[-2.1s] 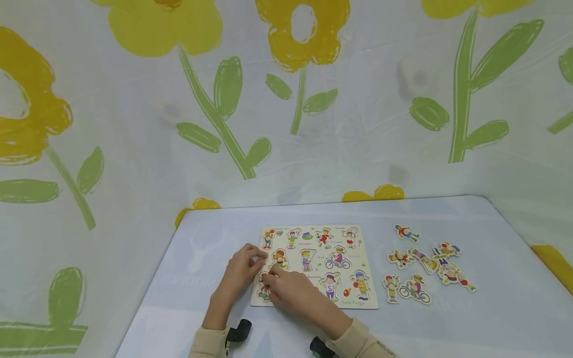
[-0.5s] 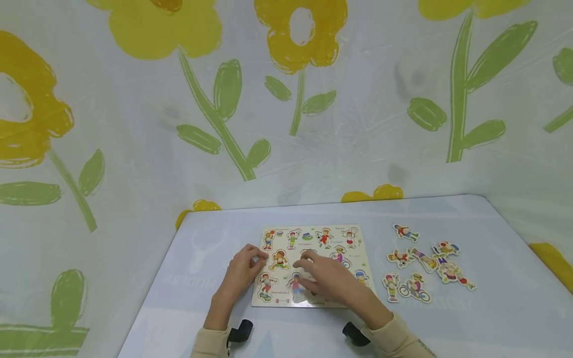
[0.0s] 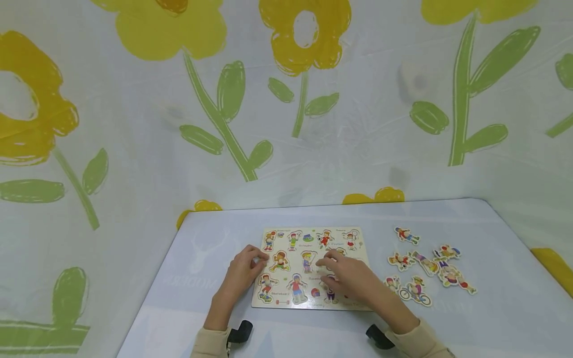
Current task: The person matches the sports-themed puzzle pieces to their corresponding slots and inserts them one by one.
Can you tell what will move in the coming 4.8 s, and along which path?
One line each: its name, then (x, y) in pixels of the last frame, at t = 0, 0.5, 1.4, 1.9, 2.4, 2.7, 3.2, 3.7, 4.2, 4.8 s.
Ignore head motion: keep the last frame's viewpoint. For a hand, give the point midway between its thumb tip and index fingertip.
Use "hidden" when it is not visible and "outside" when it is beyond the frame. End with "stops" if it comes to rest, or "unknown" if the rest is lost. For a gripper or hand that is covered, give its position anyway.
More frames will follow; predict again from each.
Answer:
right hand: (317, 275) (336, 273) (364, 274) (376, 280) (386, 290) (387, 293) stops

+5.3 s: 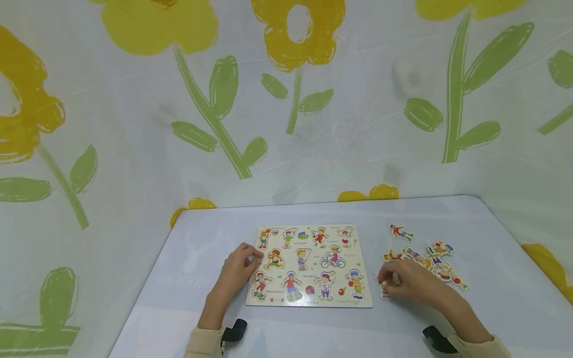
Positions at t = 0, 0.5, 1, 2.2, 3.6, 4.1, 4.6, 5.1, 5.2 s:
badminton child puzzle piece: (385, 285) (375, 273) (358, 265) (327, 256) (294, 243) (288, 239) stops
right hand: (381, 287) (372, 273) (355, 264) (324, 257) (290, 244) (284, 240) stops

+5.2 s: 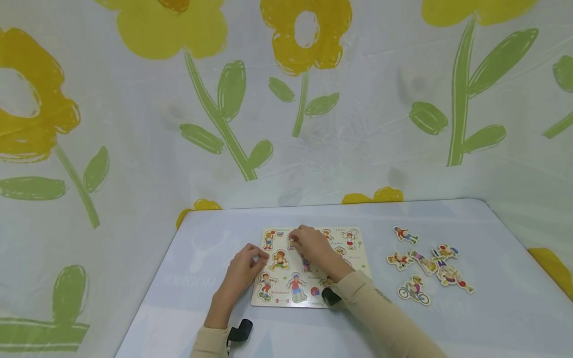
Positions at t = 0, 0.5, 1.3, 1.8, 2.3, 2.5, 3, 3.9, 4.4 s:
right hand: (289, 242) (296, 246) (319, 252) (337, 249) (358, 243) (358, 243) (377, 241) (403, 237) (403, 239)

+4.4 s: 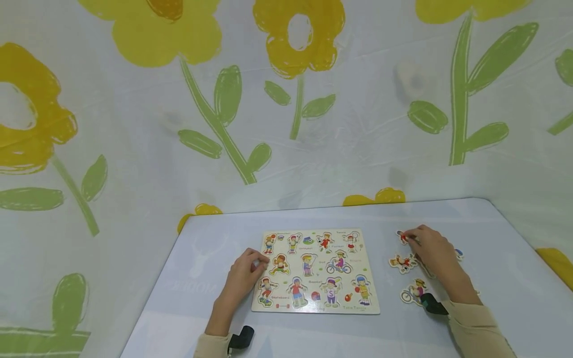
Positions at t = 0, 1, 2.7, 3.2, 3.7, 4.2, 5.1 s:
red-shirted skater puzzle piece: (408, 238) (411, 243) (397, 247) (388, 251) (379, 254) (369, 258) (341, 272)
right hand: (405, 240) (406, 244) (389, 246) (380, 249) (373, 253) (363, 259) (335, 272)

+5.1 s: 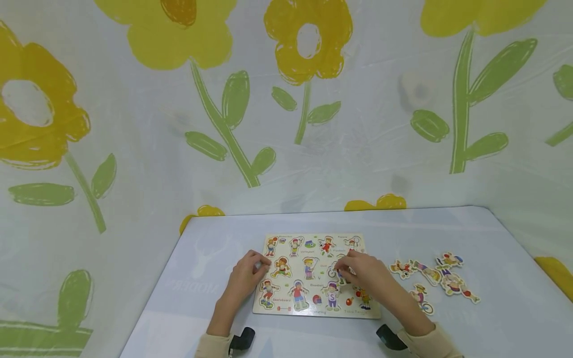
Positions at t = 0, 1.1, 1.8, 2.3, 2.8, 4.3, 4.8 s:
red-shirted skater puzzle piece: (343, 275) (310, 293) (298, 296) stops
right hand: (336, 275) (303, 291) (291, 296) (292, 296) (294, 298) (326, 286) (349, 284)

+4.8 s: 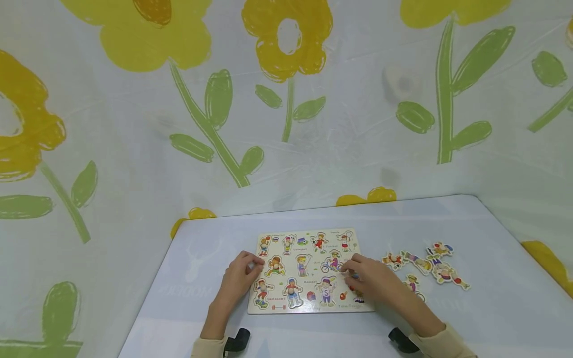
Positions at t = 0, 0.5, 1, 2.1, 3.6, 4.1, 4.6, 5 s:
child in red shorts puzzle piece: (451, 278) (451, 278) (451, 278) hidden (453, 277) (454, 279) (444, 281) (439, 281)
right hand: (341, 279) (365, 275) (388, 274) (422, 272) (452, 278) (458, 285) (445, 287) (436, 286)

